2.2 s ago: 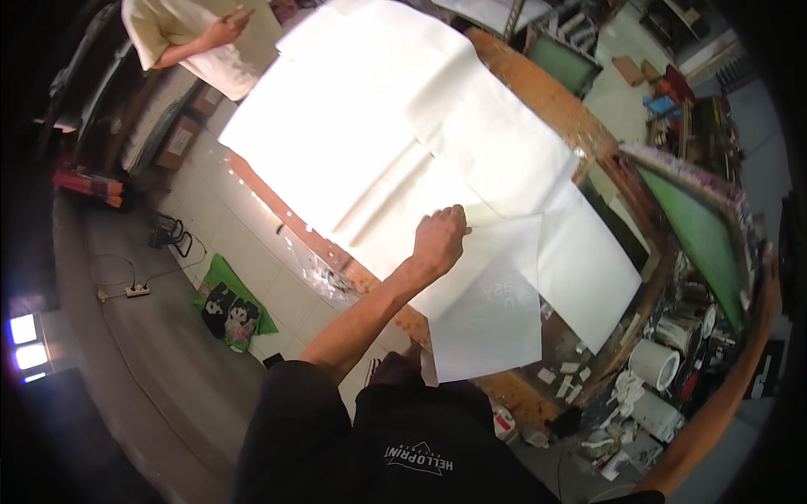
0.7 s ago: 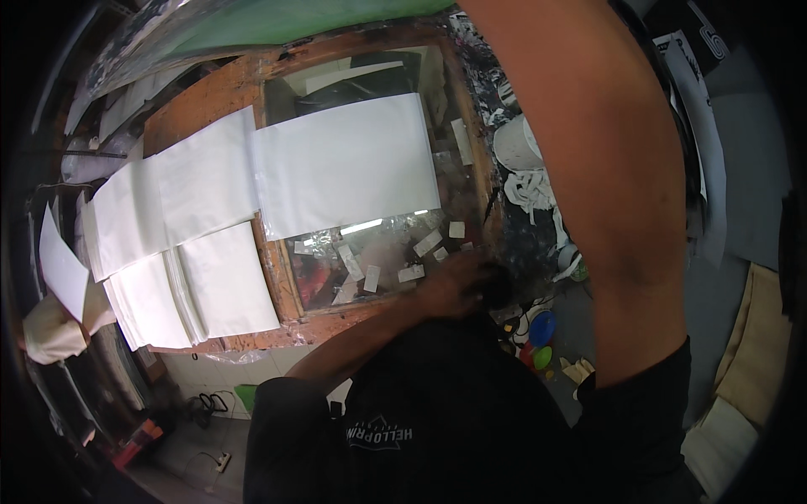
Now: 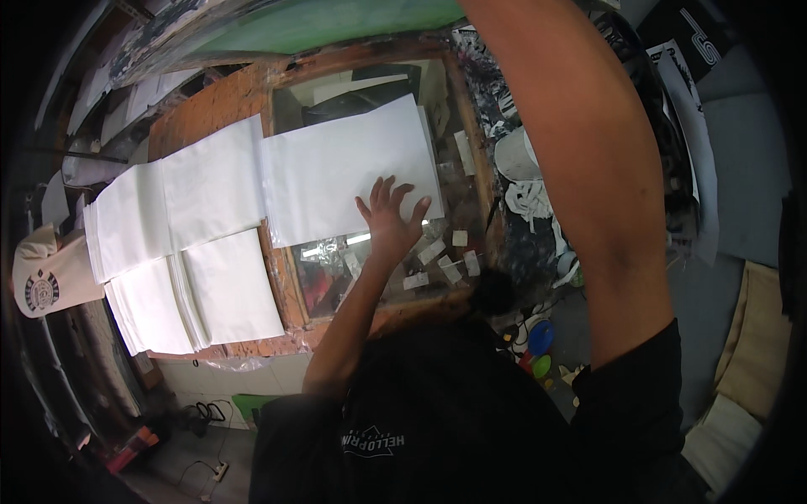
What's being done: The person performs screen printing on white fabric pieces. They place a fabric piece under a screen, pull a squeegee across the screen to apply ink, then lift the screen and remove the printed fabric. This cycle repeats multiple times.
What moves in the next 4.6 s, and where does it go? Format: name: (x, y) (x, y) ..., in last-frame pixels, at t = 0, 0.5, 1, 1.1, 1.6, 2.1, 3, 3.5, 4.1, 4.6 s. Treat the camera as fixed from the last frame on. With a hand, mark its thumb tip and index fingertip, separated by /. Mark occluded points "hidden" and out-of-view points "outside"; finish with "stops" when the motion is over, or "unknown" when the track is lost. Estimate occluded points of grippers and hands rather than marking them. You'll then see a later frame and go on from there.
green mesh printing screen frame: (309, 23) (307, 24) (305, 26) (304, 26) (329, 42) (376, 150) (375, 145) (373, 143) (264, 97) (299, 13)
wooden squeegee: hidden hidden hidden hidden hidden (368, 227) (363, 155) (380, 229) (289, 40) hidden
white fabric sheet: (347, 173) (351, 176) (353, 176) (354, 176) (353, 174) (273, 194) (273, 194) (273, 194) (324, 183) (275, 181)
left hand: (420, 202)/(408, 192) (409, 218)/(395, 192) (408, 216)/(381, 189) (408, 216)/(379, 191) (415, 213)/(382, 187) (326, 273)/(332, 253) (347, 274)/(352, 271) (347, 277)/(345, 272) (297, 194)/(287, 186) (243, 193)/(240, 191)

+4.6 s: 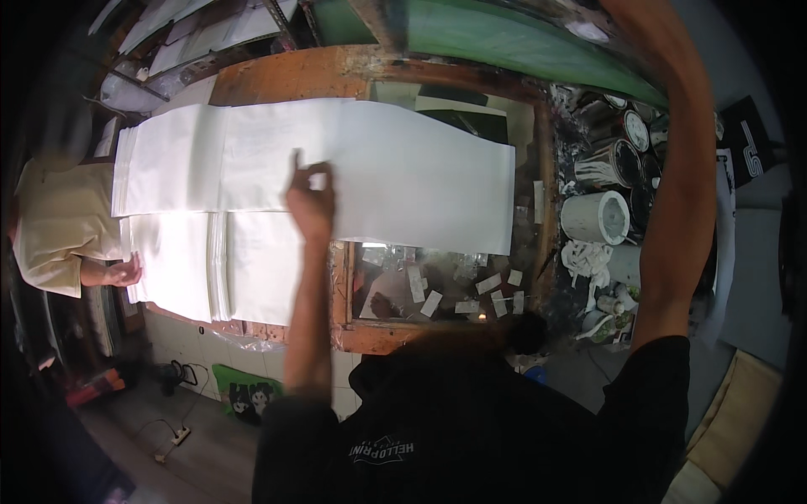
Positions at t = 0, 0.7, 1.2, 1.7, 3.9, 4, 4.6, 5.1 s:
green mesh printing screen frame: (517, 35) (535, 63) (538, 50) hidden (468, 167) (468, 166) (473, 171) (513, 177)
wooden squeegee: hidden hidden hidden hidden (460, 131) (463, 145) (446, 253) (492, 233)
white fabric sheet: (410, 176) (207, 252) (207, 252) hidden hidden hidden hidden hidden
white fabric sheet: hidden (431, 185) (424, 187) (423, 184) (361, 179) (361, 179) (361, 179) (401, 183)
left hand: (328, 167)/(325, 163) (504, 239)/(493, 228) (499, 239)/(489, 229) (495, 231)/(492, 226) (404, 290)/(412, 283) (401, 286)/(411, 279) (400, 279)/(408, 275) (401, 261)/(414, 249)
right hand: outside outside/(593, 10) outside unknown

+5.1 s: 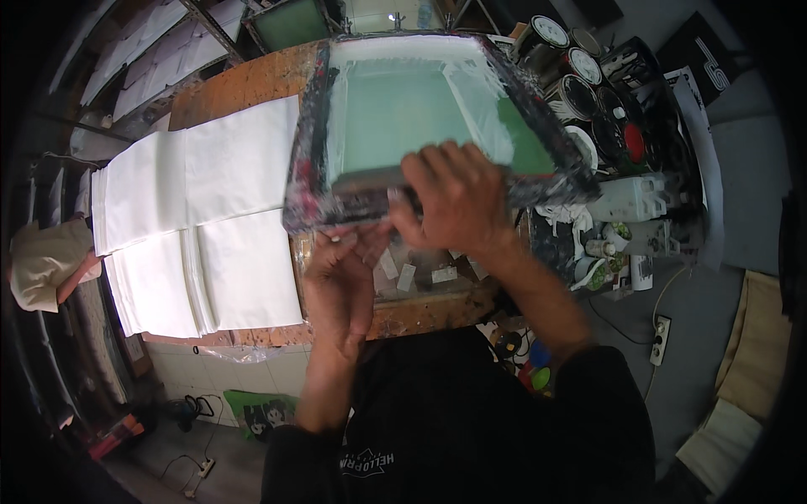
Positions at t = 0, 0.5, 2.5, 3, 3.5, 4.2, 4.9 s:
green mesh printing screen frame: (429, 120) (375, 3) hidden hidden hidden (424, 132) (413, 141)
wooden squeegee: (422, 180) hidden hidden hidden hidden (413, 206) (406, 198)
white fabric sheet: (345, 169) (385, 163) (67, 163) hidden hidden hidden hidden
white fabric sheet: hidden hidden (378, 165) (382, 170) (383, 170) (306, 174) (306, 174)
left hand: (341, 231)/(352, 218) (331, 185)/(331, 181) (447, 188)/(439, 183) (439, 209)/(425, 179) (442, 211)/(426, 180) (356, 260)/(363, 238) (370, 265)/(375, 260)
right hand: (406, 195)/(419, 174) outside unknown

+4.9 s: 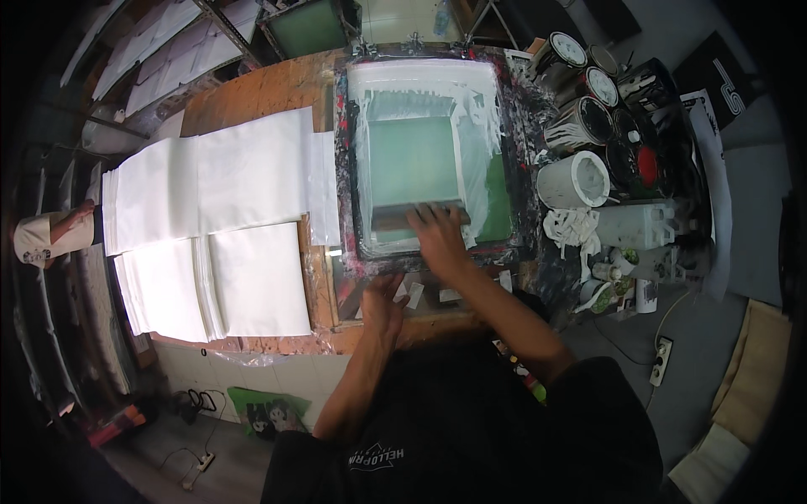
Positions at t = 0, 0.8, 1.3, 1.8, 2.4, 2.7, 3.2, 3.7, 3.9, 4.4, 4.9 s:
green mesh printing screen frame: (429, 157) (425, 148) (358, 54) (425, 13) (423, 29) (420, 25) (434, 11) (429, 15) (435, 21) (451, 34) (427, 154)
wooden squeegee: (420, 215) (430, 235) (402, 2) hidden hidden hidden hidden hidden hidden hidden (429, 129)
white fabric sheet: (323, 189) (323, 189) (392, 183) (352, 174) (166, 263) (166, 263) hidden hidden hidden hidden hidden
white fabric sheet: hidden hidden hidden hidden (392, 182) (387, 181) (401, 179) (405, 181) (406, 183) (329, 188) (329, 188)
left hand: (380, 279)/(386, 274) (383, 280)/(379, 271) (342, 188)/(340, 184) (291, 174)/(289, 172) (468, 222)/(451, 210) (459, 219)/(450, 208) (465, 218)/(456, 198) (455, 226)/(444, 195) (455, 228)/(445, 198) (446, 232)/(433, 201) (388, 271)/(396, 268)
right hand: (426, 228)/(412, 210) (443, 260)/(432, 237) outside/(451, 18) outside outside outside outside outside outside outside/(450, 16) (438, 140)/(424, 127)

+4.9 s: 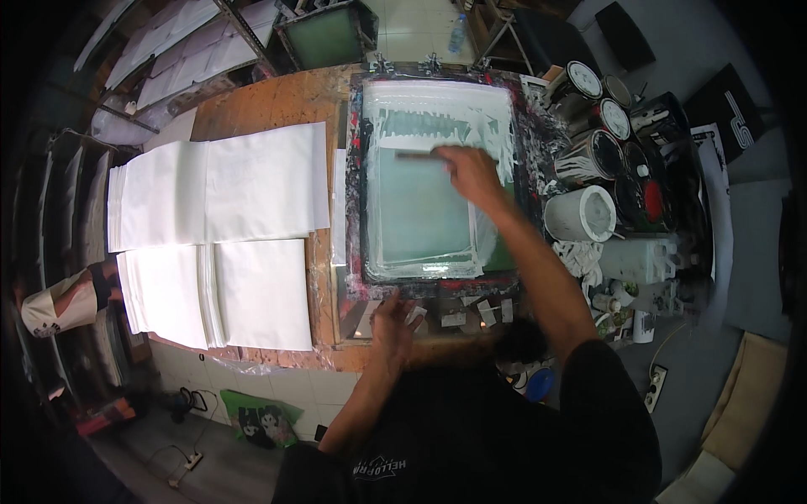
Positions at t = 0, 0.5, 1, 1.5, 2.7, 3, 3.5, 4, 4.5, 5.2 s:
green mesh printing screen frame: (438, 180) (437, 180) (437, 187) (445, 188) (473, 56) (453, 51) (462, 185) (438, 186) (439, 181) (453, 184)
wooden squeegee: (441, 155) (427, 144) (427, 247) (428, 269) hidden hidden (443, 239) (433, 273) (425, 173) (446, 260)
white fabric sheet: (339, 208) (339, 208) (339, 208) (339, 208) (359, 187) (189, 255) (183, 297) (183, 297) (183, 297) hidden
white fabric sheet: hidden hidden hidden hidden (354, 232) (354, 232) (354, 232) (354, 232) (354, 232) (404, 210)
left hand: (392, 294)/(400, 291) (394, 304)/(401, 299) (385, 299)/(396, 294) (385, 301)/(389, 296) (274, 197)/(270, 194) (133, 250)/(116, 249) (400, 297)/(389, 265) (389, 298)/(395, 290) (388, 298)/(392, 295) (375, 301)/(379, 290)
right hand: (450, 167)/(436, 153) (437, 156)/(417, 143) (434, 261)/(418, 240) (431, 288)/(423, 264) outside outside (419, 243)/(433, 223) (441, 288)/(426, 266) (431, 188)/(417, 171) (442, 281)/(444, 259)

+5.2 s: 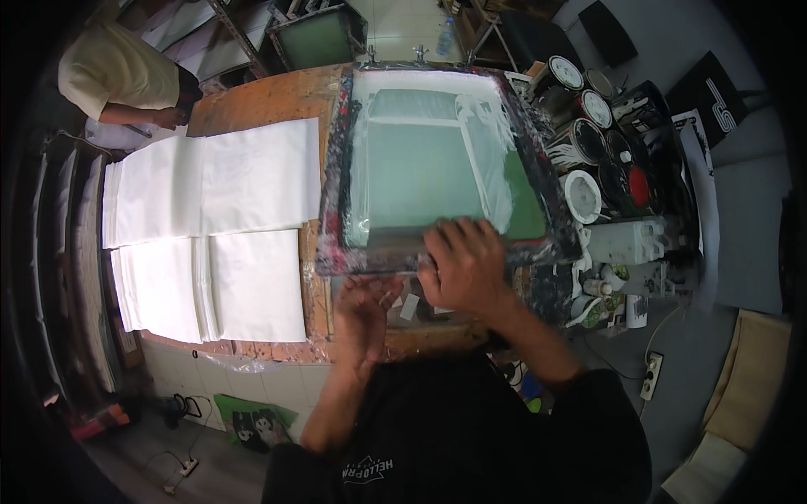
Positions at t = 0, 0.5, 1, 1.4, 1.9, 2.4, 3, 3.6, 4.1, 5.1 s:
green mesh printing screen frame: (439, 166) (401, 49) (456, 39) (429, 34) (464, 47) (481, 53) (468, 62) (448, 70) (455, 66) (432, 75)
white fabric sheet: (393, 196) (405, 196) (385, 182) (170, 200) (143, 241) (164, 201) (164, 201) (164, 201) hidden hidden
left hand: (368, 283)/(371, 273) (328, 214)/(319, 217) (315, 193)/(311, 200) (121, 237)/(115, 242) (136, 305)/(134, 300) (151, 292)/(139, 284) (151, 293)/(139, 286) (148, 293)/(134, 276) (151, 293)/(144, 282) (152, 294)/(147, 287)
right hand: (432, 260)/(433, 237) (430, 6)/(465, 46) outside outside outside (584, 17)/(592, 25) (575, 34)/(586, 42) (559, 37)/(568, 49) (566, 38)/(575, 45) (550, 39)/(556, 54)

